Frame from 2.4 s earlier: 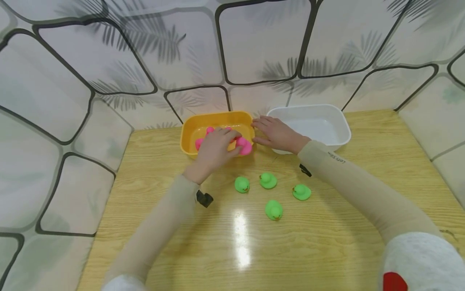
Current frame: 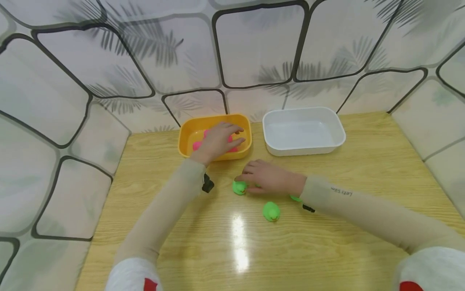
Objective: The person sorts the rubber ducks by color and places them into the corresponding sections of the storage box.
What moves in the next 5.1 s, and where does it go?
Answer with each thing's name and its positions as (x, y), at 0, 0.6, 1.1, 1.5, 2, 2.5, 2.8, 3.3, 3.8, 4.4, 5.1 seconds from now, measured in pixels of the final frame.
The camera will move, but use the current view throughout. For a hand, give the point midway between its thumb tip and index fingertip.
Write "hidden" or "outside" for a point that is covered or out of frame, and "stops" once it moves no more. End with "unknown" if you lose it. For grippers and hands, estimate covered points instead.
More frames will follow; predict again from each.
green rubber duck: (240, 188) (242, 192) (251, 189) (265, 173) (285, 136) (285, 129) (282, 131) stops
left hand: (243, 136) (260, 134) (266, 131) stops
right hand: (241, 186) (244, 194) (252, 191) (267, 176) (287, 138) (285, 129) (283, 130) (280, 130) (285, 130) (285, 142) (271, 171)

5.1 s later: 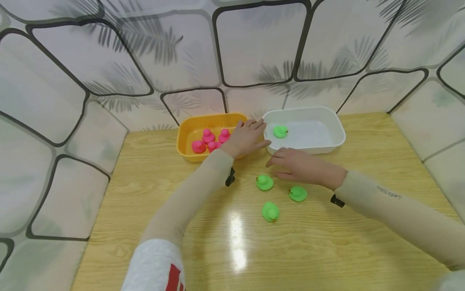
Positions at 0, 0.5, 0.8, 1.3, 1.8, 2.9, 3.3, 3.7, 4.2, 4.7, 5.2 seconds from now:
green rubber duck: (264, 183) (264, 183) (265, 185) (273, 184) (286, 171) (292, 137) (288, 137) (284, 142) stops
right hand: (271, 171) (260, 182) (261, 184) (269, 183) (283, 169) (290, 135) (285, 136) (282, 142) (288, 140) (293, 144) (298, 155)

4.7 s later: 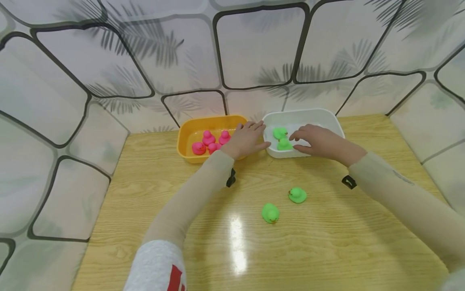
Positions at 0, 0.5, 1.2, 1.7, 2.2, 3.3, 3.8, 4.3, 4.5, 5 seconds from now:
green rubber duck: (298, 195) (298, 195) (298, 195) (297, 194) (298, 195) (313, 158) (315, 136) (308, 124) (305, 124) (301, 125)
right hand: (293, 145) (297, 156) (294, 189) (294, 195) (294, 196) (311, 160) (312, 139) (306, 127) (303, 126) (298, 127)

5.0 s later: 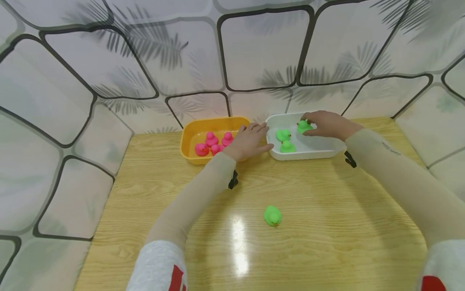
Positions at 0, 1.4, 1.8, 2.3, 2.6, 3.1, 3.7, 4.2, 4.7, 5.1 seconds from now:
right hand: (302, 130) (310, 135) (310, 142) (306, 158) (300, 170) (290, 187) (276, 209) (271, 217) (272, 219) (275, 217)

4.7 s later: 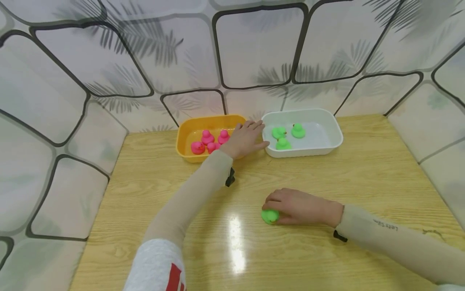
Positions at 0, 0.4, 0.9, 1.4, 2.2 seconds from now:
green rubber duck: (270, 215) (273, 213) (287, 194) (303, 157) (310, 132)
right hand: (268, 216) (271, 214) (285, 195) (303, 159) (307, 134)

